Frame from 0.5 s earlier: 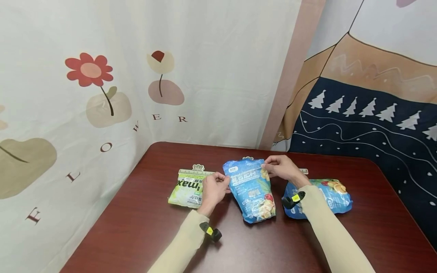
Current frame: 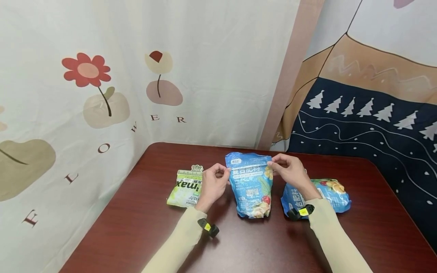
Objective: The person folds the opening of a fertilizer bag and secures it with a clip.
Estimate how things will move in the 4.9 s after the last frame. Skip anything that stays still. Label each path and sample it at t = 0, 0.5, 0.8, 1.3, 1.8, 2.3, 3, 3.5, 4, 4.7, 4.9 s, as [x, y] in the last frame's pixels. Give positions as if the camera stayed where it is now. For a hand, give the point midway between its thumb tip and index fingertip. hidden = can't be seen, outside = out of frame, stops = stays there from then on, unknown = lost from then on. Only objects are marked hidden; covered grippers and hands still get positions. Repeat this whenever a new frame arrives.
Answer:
left hand: [224, 171] [225, 167] [225, 167] [223, 167] [222, 169] [226, 168] [227, 168] [228, 172] [229, 174] [245, 175] [246, 175]
right hand: [263, 163] [268, 163] [269, 167] [269, 169] [269, 168] [267, 169] [264, 169] [264, 172] [262, 173] [249, 176] [249, 176]

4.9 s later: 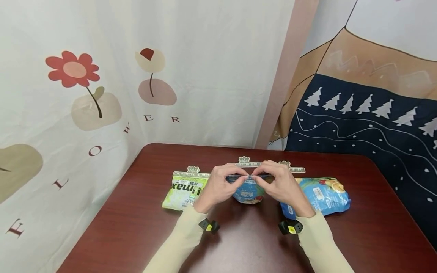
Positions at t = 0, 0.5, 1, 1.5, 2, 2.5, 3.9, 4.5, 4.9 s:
left hand: [243, 177] [243, 178] [239, 177] [238, 176] [236, 176] [233, 175] [228, 175] [224, 174] [223, 175]
right hand: [246, 178] [246, 179] [249, 178] [249, 177] [252, 177] [254, 176] [258, 174] [261, 174] [262, 175]

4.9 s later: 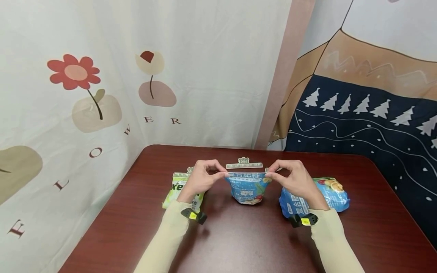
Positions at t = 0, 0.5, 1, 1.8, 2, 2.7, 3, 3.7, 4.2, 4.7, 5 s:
left hand: [222, 175] [220, 175] [220, 176] [225, 164] [227, 162] [237, 162] [241, 162] [241, 164] [241, 162] [239, 161] [236, 159]

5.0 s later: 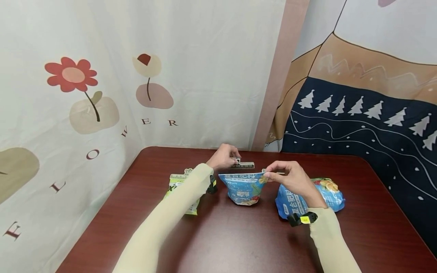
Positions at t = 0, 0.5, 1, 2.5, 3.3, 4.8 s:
white piano-pattern clip: [239, 164] [232, 158] [224, 149] [233, 166] [241, 172] [248, 172]
left hand: [233, 160] [224, 153] [215, 146] [224, 162] [230, 169] [241, 171]

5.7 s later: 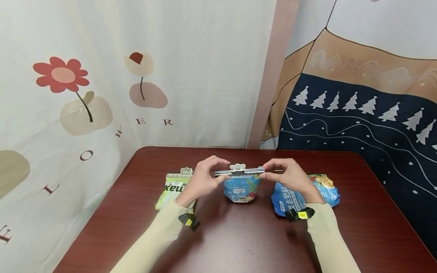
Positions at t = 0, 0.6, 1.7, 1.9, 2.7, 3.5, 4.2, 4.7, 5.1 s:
blue fertilizer bag: [241, 187] [240, 186] [232, 186] [232, 190] [228, 202] stops
white piano-pattern clip: [238, 171] [237, 169] [230, 161] [232, 163] [230, 177] [230, 182] stops
left hand: [224, 171] [215, 173] [211, 165] [211, 168] [210, 184] [213, 176] [245, 170] [263, 191] [275, 211]
right hand: [256, 172] [255, 174] [250, 170] [249, 172] [244, 188] [254, 181] [273, 175] [275, 177] [276, 178]

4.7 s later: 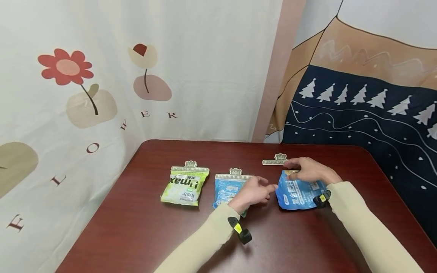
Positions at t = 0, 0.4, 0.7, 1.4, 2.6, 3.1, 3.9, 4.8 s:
blue fertilizer bag: [305, 190] [304, 191] [305, 191] [304, 189] [299, 181] [295, 181] [291, 180] [291, 180]
left hand: [267, 185] [279, 205] [280, 206] [278, 201] [262, 165] [264, 153] [272, 153] [265, 167]
right hand: [279, 172] [280, 172] [280, 173] [283, 167] [301, 151] [310, 156] [313, 168] [310, 168]

